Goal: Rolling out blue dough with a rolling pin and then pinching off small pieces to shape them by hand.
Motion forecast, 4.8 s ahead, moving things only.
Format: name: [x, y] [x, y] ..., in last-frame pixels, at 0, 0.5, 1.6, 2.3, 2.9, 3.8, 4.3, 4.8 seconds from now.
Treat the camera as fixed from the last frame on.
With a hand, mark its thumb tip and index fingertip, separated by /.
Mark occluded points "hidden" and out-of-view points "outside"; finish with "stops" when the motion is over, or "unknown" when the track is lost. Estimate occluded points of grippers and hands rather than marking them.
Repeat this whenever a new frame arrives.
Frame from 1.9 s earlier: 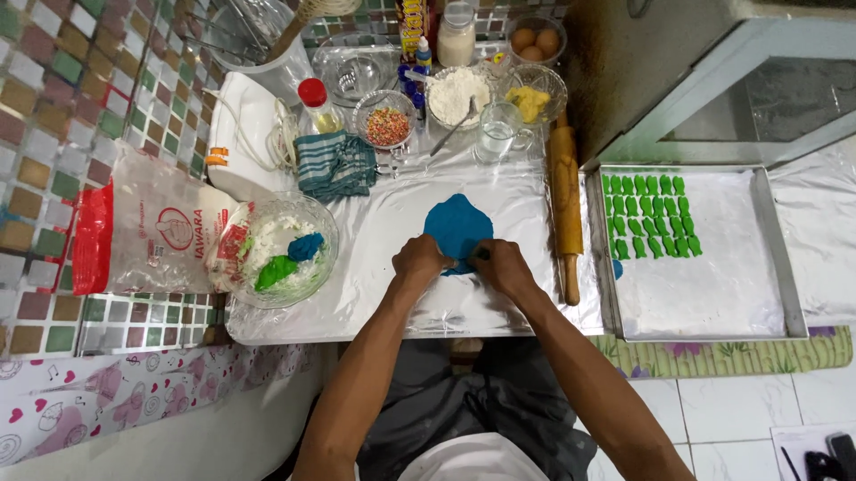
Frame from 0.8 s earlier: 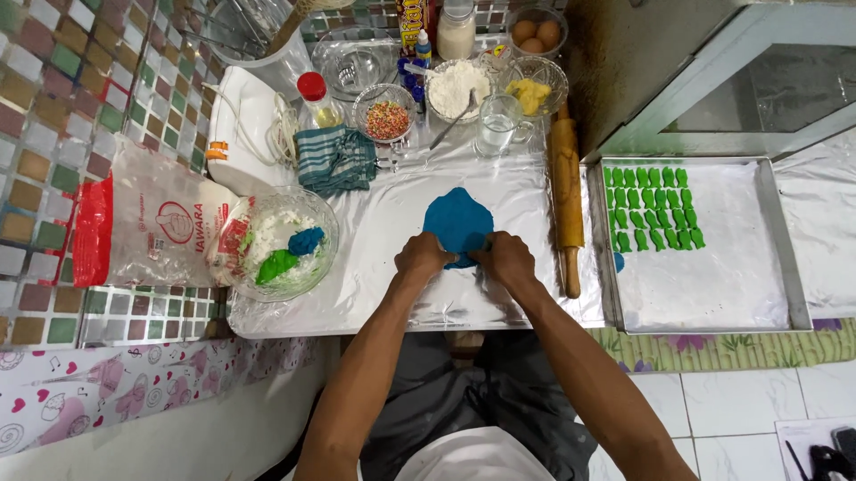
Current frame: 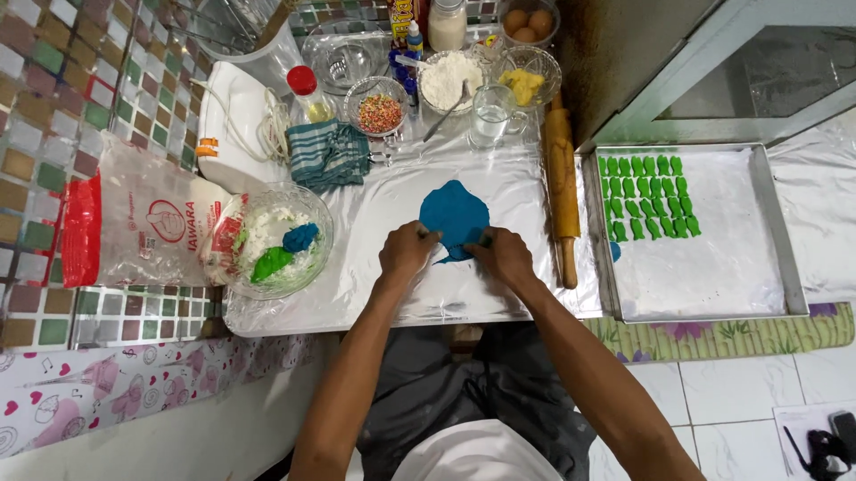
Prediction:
small round metal cookie cutter: [483, 239] hidden [504, 236] [503, 238] [490, 244] [497, 243] stops
leaf-shaped metal cookie cutter: [428, 235] [439, 261] [445, 261] [444, 269] hidden hidden hidden hidden
left hand: [440, 237]/[430, 238] [444, 267]/[446, 257] [452, 268]/[450, 262] [450, 274]/[451, 267] [455, 264]/[454, 248] [462, 265]/[459, 253] [460, 262]/[457, 255] [460, 263]/[466, 250]
right hand: [470, 250]/[480, 249] [469, 263]/[461, 244] [495, 238]/[501, 220] [492, 240]/[500, 223] [480, 250]/[487, 231] stops

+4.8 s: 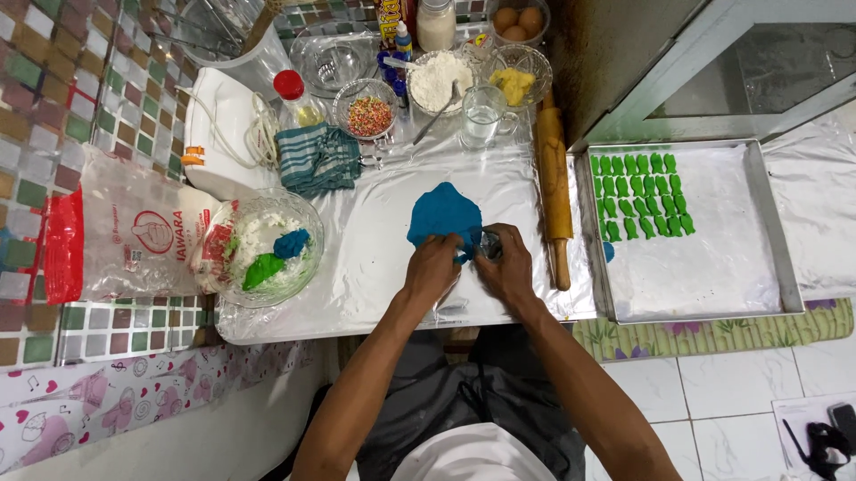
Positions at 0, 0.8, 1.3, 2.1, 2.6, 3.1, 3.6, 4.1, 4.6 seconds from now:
small round metal cookie cutter: [490, 243] [477, 242] [475, 241] stops
small leaf-shaped blue dough piece: hidden hidden [431, 244] [441, 253] [445, 261] [446, 263] [449, 261] [446, 262] [453, 262]
left hand: [454, 264]/[459, 250] [444, 256]/[441, 244] [428, 249]/[420, 236] [444, 264]/[439, 245] [446, 273]/[446, 250] [447, 269]/[447, 248] [448, 270]/[448, 249] [442, 269]/[447, 242] [453, 275]/[454, 240]
right hand: [478, 248]/[485, 231] [474, 253]/[477, 234] [472, 252]/[476, 232] [461, 268]/[453, 253] [470, 265]/[465, 251] [464, 262]/[459, 254] [462, 272]/[456, 263] [475, 258]/[465, 246] [463, 262]/[457, 253]

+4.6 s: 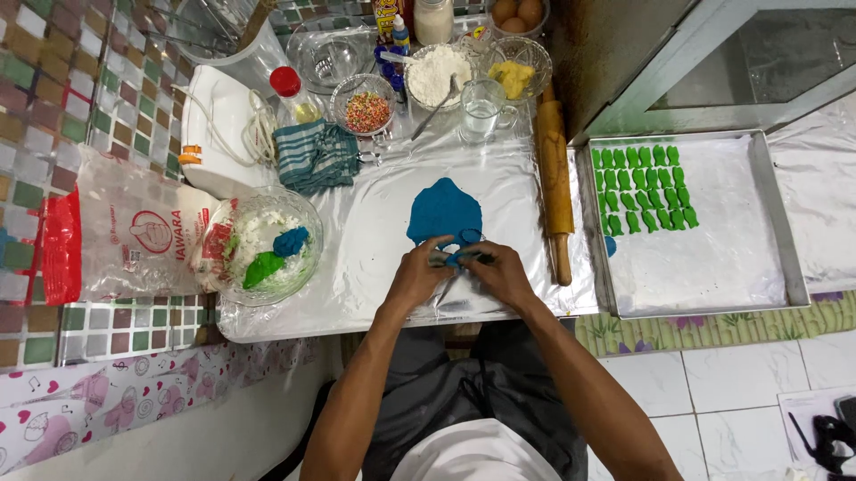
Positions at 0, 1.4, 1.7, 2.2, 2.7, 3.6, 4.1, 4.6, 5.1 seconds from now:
small round metal cookie cutter: [469, 237] [469, 237] [469, 237] [469, 237] [469, 237] [469, 237] [477, 236] [457, 230] [442, 227]
leaf-shaped metal cookie cutter: [440, 258] [433, 247] [430, 248] [431, 248] [431, 248] [420, 242] [402, 237] stops
small leaf-shaped blue dough piece: [453, 259] [623, 223] [631, 236] [629, 242] stops
left hand: [454, 272]/[455, 237] [443, 252]/[445, 237] [440, 251]/[442, 237] [440, 253]/[442, 238] [442, 254]/[444, 240] [428, 243]/[431, 230] [406, 240]/[406, 218] [410, 242]/[412, 223] [408, 241]/[410, 224]
right hand: [464, 259]/[458, 250] [627, 233]/[634, 227] [634, 246]/[644, 244] [633, 248]/[639, 250] [633, 253]/[641, 249] [592, 220]/[596, 209] [482, 248]/[479, 224] [454, 251]/[454, 224] [443, 219]/[441, 216]

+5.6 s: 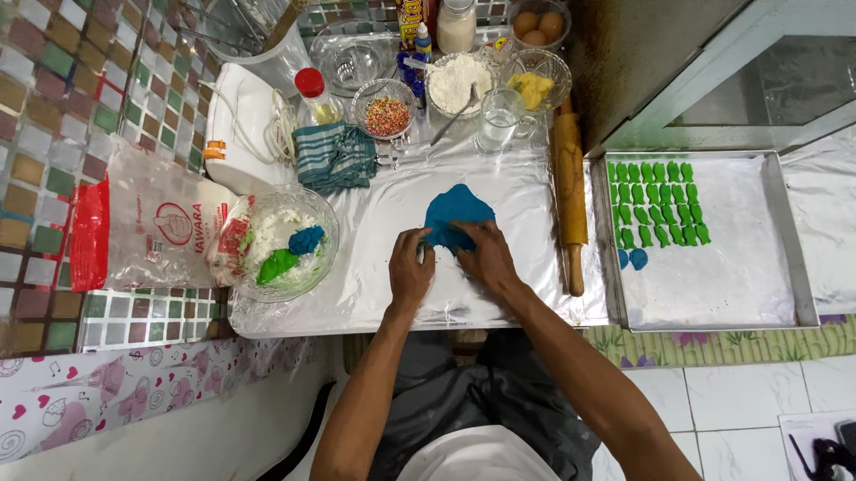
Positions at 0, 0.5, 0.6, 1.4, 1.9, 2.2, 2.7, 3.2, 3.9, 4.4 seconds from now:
leaf-shaped metal cookie cutter: [423, 247] [427, 246] [427, 245] [430, 244] [433, 233] [434, 231] hidden hidden hidden hidden
left hand: [426, 246]/[432, 230] [434, 247]/[440, 234] [436, 246]/[441, 234] [439, 245]/[444, 238] [444, 238]/[443, 236] stops
right hand: [457, 247]/[452, 219] [459, 251]/[452, 224] [455, 252]/[453, 223] [464, 246]/[459, 236] [464, 245]/[461, 239] [466, 247]/[461, 240] [467, 237]/[478, 235] [463, 239]/[485, 240] [467, 234]/[478, 237] [467, 235]/[478, 237]

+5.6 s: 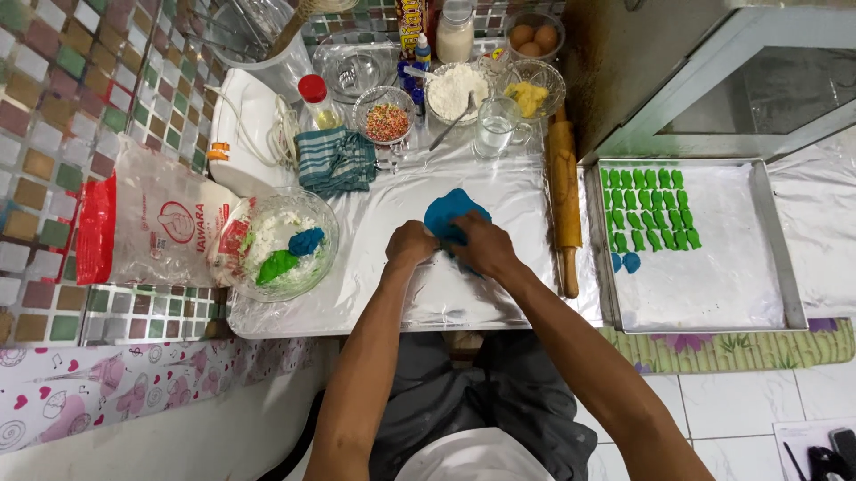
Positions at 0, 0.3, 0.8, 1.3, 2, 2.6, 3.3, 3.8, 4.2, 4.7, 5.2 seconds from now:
small round metal cookie cutter: hidden hidden [479, 222] [496, 225] [495, 228] [496, 228] [489, 226] [457, 241] stops
leaf-shaped metal cookie cutter: hidden hidden [425, 235] [422, 240] [442, 248] [440, 248] [437, 247] [430, 249] [427, 250] [430, 249] [431, 240]
left hand: [441, 242]/[434, 243] [444, 239]/[432, 243] [435, 238]/[432, 238] [433, 247]/[434, 237] [452, 257]/[452, 249] [449, 254]/[449, 249] [445, 250]/[446, 240] [436, 249]/[435, 234] [429, 251]/[438, 239] [437, 244]/[438, 240] [438, 242]/[437, 240]
right hand: [454, 245]/[453, 226] [455, 256]/[451, 235] [465, 224]/[469, 210] [482, 225]/[486, 213] [483, 227]/[487, 216] [483, 227]/[487, 217] [478, 228]/[485, 213] [456, 253]/[451, 231] [452, 254]/[448, 234] [456, 248]/[449, 237] [459, 251]/[453, 242]

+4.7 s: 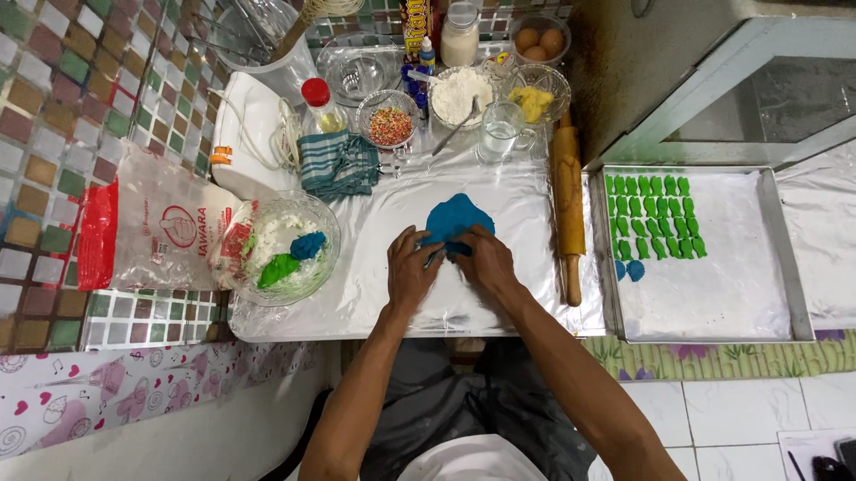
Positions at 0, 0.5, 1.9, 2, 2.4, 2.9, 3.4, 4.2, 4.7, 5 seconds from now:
small round metal cookie cutter: [456, 247] [457, 247] hidden hidden hidden hidden hidden [500, 233] stops
leaf-shaped metal cookie cutter: [433, 255] [435, 245] hidden hidden hidden hidden [424, 245] [450, 250] stops
left hand: [441, 250]/[442, 246] [441, 247]/[441, 246] [439, 244]/[438, 247] [439, 245]/[437, 247] [439, 245]/[437, 249] [441, 245]/[436, 249] [428, 247]/[428, 245] [456, 262]/[454, 256] [451, 257]/[454, 253] [453, 256]/[457, 258]
right hand: [459, 255]/[453, 243] [462, 258]/[456, 249] [478, 251]/[477, 246] [476, 248]/[476, 243] [476, 250]/[477, 248] [475, 247]/[475, 249] [457, 260]/[453, 240] [492, 236]/[497, 220] stops

